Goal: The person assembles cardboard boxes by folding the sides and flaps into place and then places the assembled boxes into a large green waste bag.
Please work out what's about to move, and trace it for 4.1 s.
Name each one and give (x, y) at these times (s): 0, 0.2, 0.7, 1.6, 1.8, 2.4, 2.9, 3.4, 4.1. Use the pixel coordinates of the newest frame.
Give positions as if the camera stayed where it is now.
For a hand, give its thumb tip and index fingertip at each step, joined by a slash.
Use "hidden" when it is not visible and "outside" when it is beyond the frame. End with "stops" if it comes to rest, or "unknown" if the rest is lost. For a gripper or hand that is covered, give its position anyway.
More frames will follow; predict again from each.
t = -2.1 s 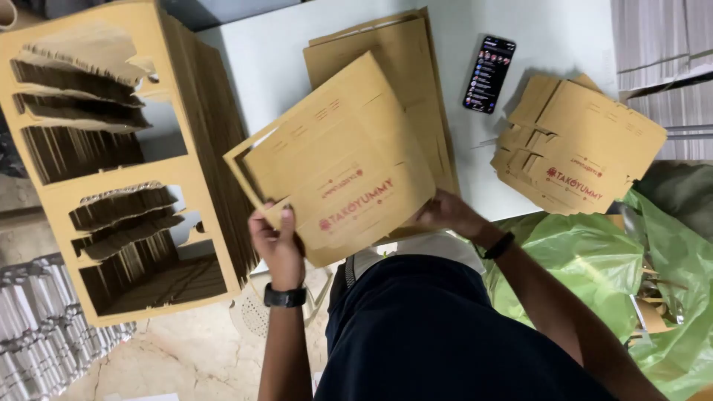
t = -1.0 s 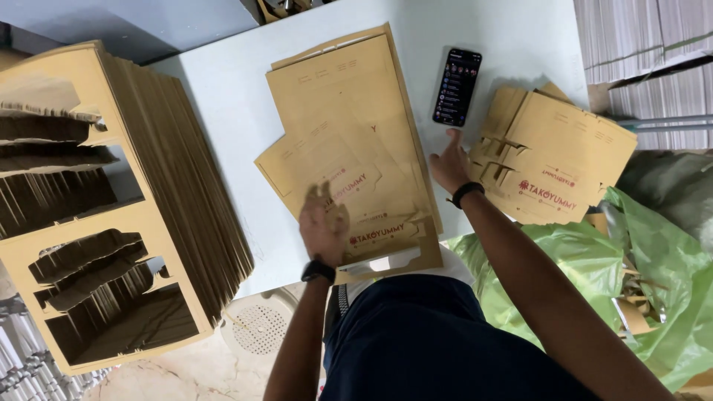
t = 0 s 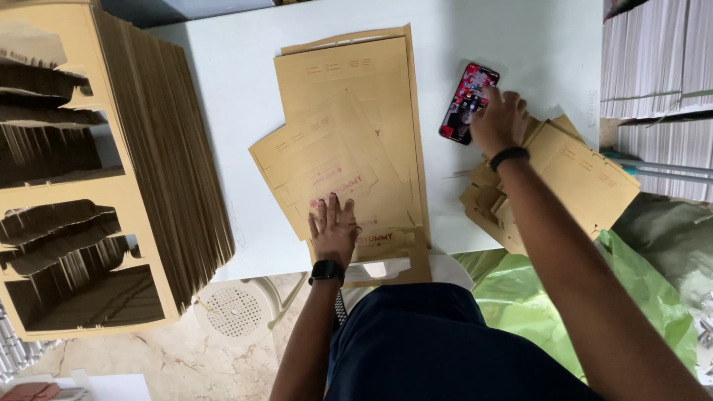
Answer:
right hand: (480, 112)/(485, 92) (489, 100)/(485, 78) (499, 98)/(493, 76) (494, 99)/(484, 80) (498, 100)/(490, 79) (491, 103)/(479, 96) (492, 102)/(484, 82) (493, 102)/(487, 76) (487, 108)/(468, 95)

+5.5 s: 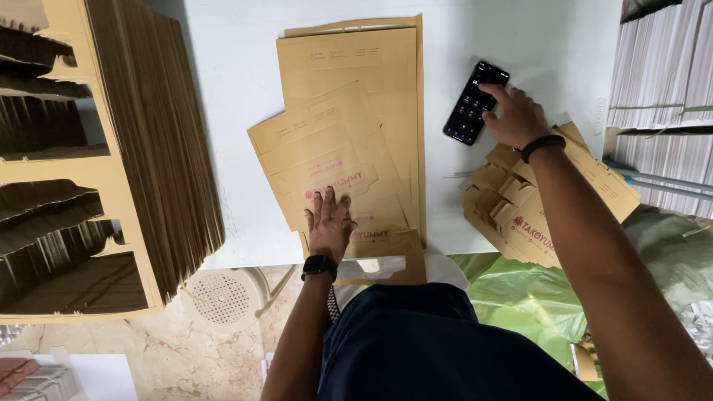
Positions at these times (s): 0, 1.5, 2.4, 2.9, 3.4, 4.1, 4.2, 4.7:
left hand: (354, 226)/(348, 198) (355, 226)/(348, 198) (355, 226)/(348, 198) (350, 224)/(347, 197) (354, 225)/(348, 198) (352, 228)/(346, 204) (351, 228)/(346, 205) (359, 202)/(348, 176)
right hand: (487, 111)/(481, 87) (475, 108)/(495, 98) (467, 120)/(490, 101) (479, 86)/(492, 58) (404, 167)/(409, 152) (377, 194)/(398, 182) (374, 192)/(396, 182) (388, 198)/(393, 191)

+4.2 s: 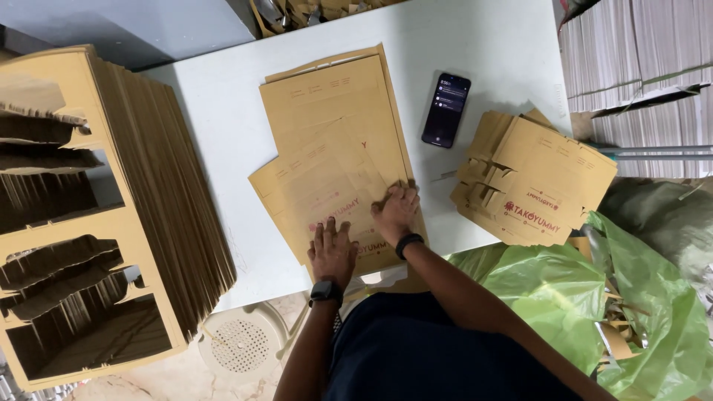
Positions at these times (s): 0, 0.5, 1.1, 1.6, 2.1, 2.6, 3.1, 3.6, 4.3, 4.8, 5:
cardboard trim strip: (401, 281) (404, 271) (387, 252) (363, 253) (345, 282) (271, 253) (255, 235) (265, 233) (235, 200) (281, 137) (272, 131)
left hand: (356, 244)/(347, 222) (359, 215)/(345, 193) (374, 203)/(352, 171) (358, 200)/(338, 174) (304, 227)/(294, 229) (294, 226)/(294, 234) (294, 227)/(295, 236) (302, 240)/(302, 240) (280, 211)/(263, 201) (282, 162)/(277, 162) (274, 146)/(269, 149)
right hand: (372, 206)/(391, 193) (386, 209)/(389, 202) (361, 180)/(375, 172) (361, 174)/(362, 175) (316, 220)/(323, 215) (301, 227)/(316, 223) (307, 223)/(317, 221) (331, 222)/(327, 217) (348, 198)/(334, 182) (351, 199)/(325, 183) (349, 201)/(325, 182)

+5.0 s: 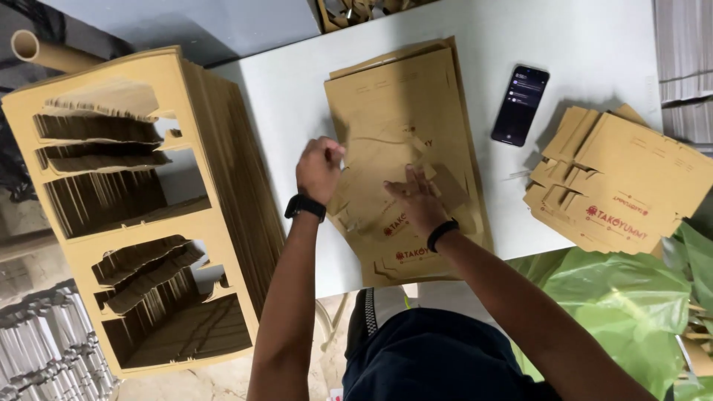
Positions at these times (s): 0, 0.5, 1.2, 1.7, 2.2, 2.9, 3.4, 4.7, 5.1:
small printed cardboard box blank: (392, 192) (388, 202) (388, 202) (388, 202) (388, 202) (388, 202) (388, 202) (391, 200) (387, 212)
cardboard trim strip: (368, 139) (427, 214) (473, 262) (496, 341) outside outside (590, 338) hidden hidden
left hand: (340, 147)/(335, 151) (413, 246)/(409, 242) (468, 352)/(444, 315) (492, 333)/(486, 323) outside (641, 398)/outside outside (367, 221)/(334, 197) (373, 217)/(350, 194)
right hand: (409, 202)/(385, 183) (466, 213)/(473, 207) (464, 271)/(482, 246) outside/(510, 324) outside outside (560, 346)/(554, 332) (473, 336)/(488, 318) (507, 301)/(509, 283)

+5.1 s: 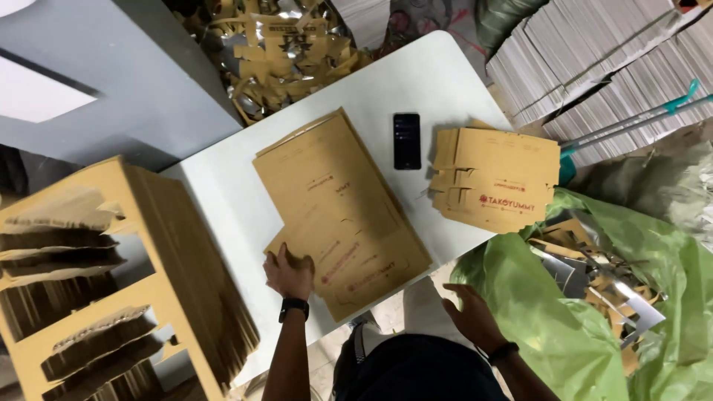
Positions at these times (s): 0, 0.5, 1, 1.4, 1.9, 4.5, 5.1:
small printed cardboard box blank: (320, 252) (318, 259) (325, 293) (429, 219) (501, 178) hidden (514, 168)
large printed die-cut cardboard sheet: (340, 206) (340, 206) (340, 206) (340, 206) (342, 217) (341, 185) (341, 209)
left hand: (309, 260)/(285, 245) (324, 277)/(278, 286) (324, 314)/(287, 318) (435, 243)/(438, 213) (350, 288)/(320, 284) (281, 214)/(269, 215) (327, 295)/(328, 294)
right hand: (445, 301)/(444, 286) (443, 202)/(433, 196) (423, 148)/(410, 146) (441, 204)/(427, 166) (517, 147)/(516, 132) (360, 154)/(375, 160) (418, 253)/(424, 241)

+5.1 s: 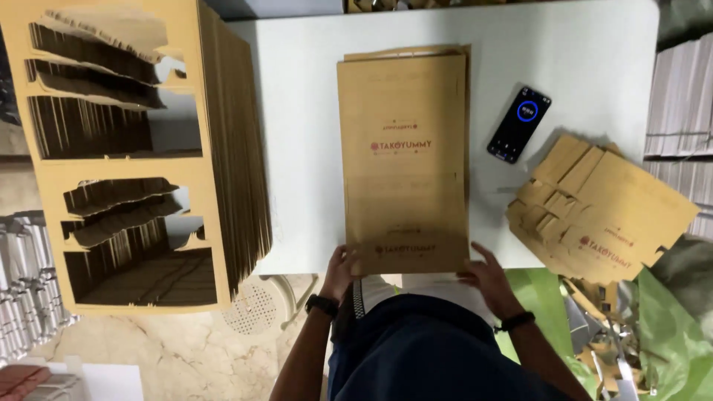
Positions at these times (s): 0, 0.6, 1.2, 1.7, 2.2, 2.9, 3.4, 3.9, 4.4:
left hand: (355, 247)/(354, 243) (370, 277)/(347, 236) (359, 252)/(351, 249) (359, 251)/(353, 250) (369, 240)/(361, 246) (373, 241)/(350, 243) (361, 219)/(355, 233) (355, 221)/(347, 233) (358, 215)/(345, 235)
right hand: (467, 258)/(475, 245) (452, 273)/(466, 239) (378, 256)/(383, 263) (366, 254)/(378, 262) (383, 253)/(389, 260) (375, 253)/(380, 253) (357, 205)/(369, 219) (357, 205)/(365, 220) (360, 228)/(374, 240)

